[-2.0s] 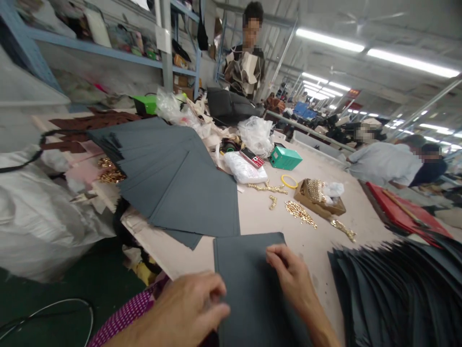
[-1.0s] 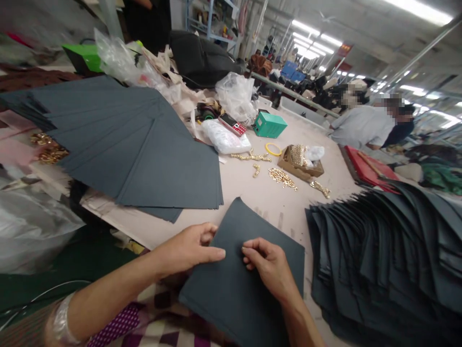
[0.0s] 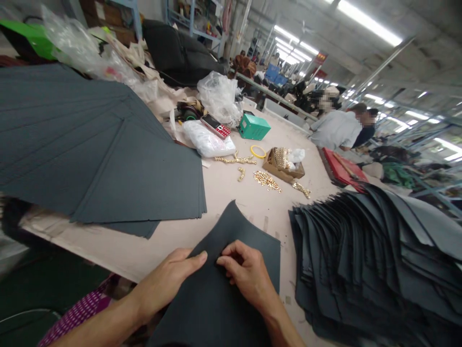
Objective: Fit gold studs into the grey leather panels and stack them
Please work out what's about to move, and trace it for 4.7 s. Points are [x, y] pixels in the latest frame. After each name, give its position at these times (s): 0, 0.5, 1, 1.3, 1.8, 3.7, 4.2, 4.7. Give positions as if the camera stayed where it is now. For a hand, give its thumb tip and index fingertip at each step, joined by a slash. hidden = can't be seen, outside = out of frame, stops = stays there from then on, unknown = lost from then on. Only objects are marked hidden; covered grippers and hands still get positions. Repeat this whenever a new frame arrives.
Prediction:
grey leather panel: [220, 284] [214, 277] [225, 241] [228, 244] [232, 245] [230, 217] [454, 231] [452, 235]
left hand: [210, 250]/[213, 257] [199, 253]/[209, 255] [185, 260]/[211, 236] [184, 265]/[210, 239] [194, 273]/[213, 242] unknown
right hand: [221, 258]/[223, 262] [214, 251]/[217, 258] [235, 209]/[236, 208] [270, 190]/[268, 189] [272, 183]/[271, 184] [247, 230]/[254, 205] outside [383, 284]/[379, 260]

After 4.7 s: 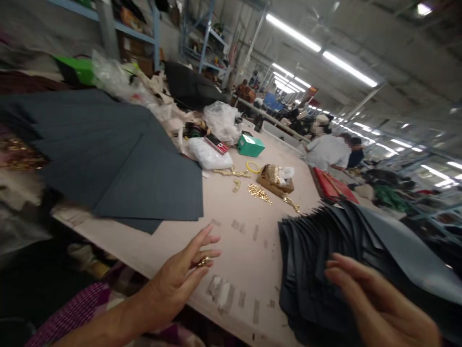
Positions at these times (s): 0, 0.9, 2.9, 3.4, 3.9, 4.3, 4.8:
grey leather panel: [155, 185] [155, 185] [168, 251] [171, 253] [195, 257] [218, 248] [219, 251]
left hand: [202, 265]/[207, 229] [172, 260]/[185, 225] [155, 218]/[161, 226] unknown
right hand: [340, 275]/[339, 257] [180, 249]/[172, 248] [173, 216]/[179, 217] [174, 216]/[182, 215] [197, 217]/[202, 216] [251, 201]/[250, 200] [255, 197]/[255, 197]

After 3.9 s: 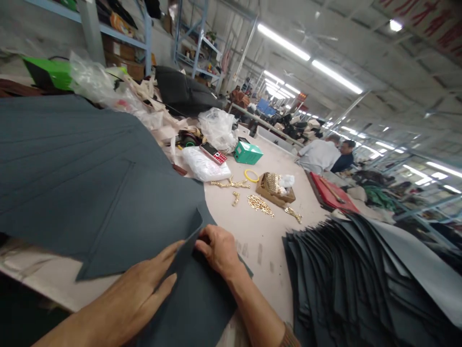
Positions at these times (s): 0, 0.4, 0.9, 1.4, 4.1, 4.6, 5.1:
grey leather panel: [191, 294] [218, 279] [220, 283] [216, 290] outside [402, 253] hidden
handful of gold studs: hidden hidden hidden hidden hidden [194, 299] [150, 302]
left hand: [170, 272]/[189, 248] [175, 307]/[206, 266] [178, 309]/[206, 264] [184, 305]/[206, 265] unknown
right hand: [193, 242]/[199, 239] [252, 216]/[251, 214] [255, 210]/[255, 210] [220, 237]/[221, 238] outside unknown

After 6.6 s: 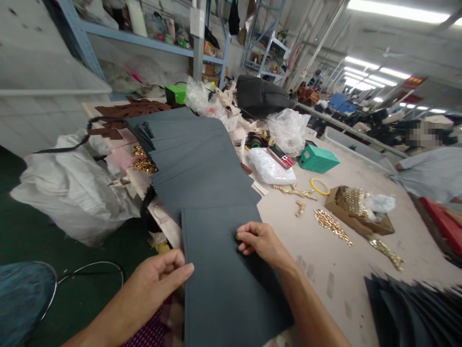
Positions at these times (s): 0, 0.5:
left hand: [198, 265]/[189, 279] [200, 208]/[223, 225]

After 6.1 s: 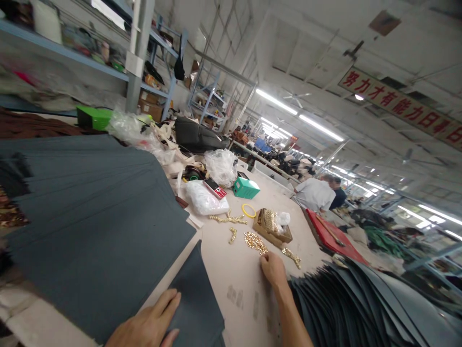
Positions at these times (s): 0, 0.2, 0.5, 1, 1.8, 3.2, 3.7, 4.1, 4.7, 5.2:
grey leather panel: hidden hidden [189, 342] outside outside [254, 266] outside [416, 330] hidden hidden
right hand: [263, 257]/[262, 261] [250, 252]/[251, 254] [209, 269]/[214, 272] [179, 294]/[180, 297] [177, 295]/[177, 298] [350, 299]/[334, 289] outside unknown

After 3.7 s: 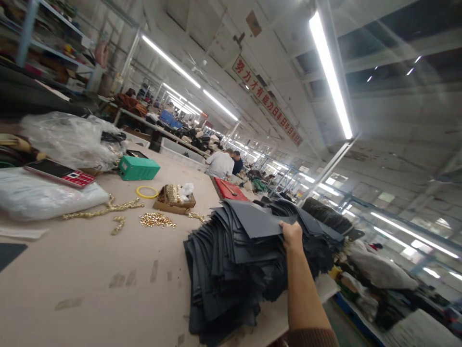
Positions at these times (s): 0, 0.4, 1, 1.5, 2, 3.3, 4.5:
grey leather panel: [258, 219] [214, 223] hidden hidden hidden hidden hidden
grey leather panel: [9, 254] [9, 254] [9, 254] [9, 254] [9, 254] outside outside

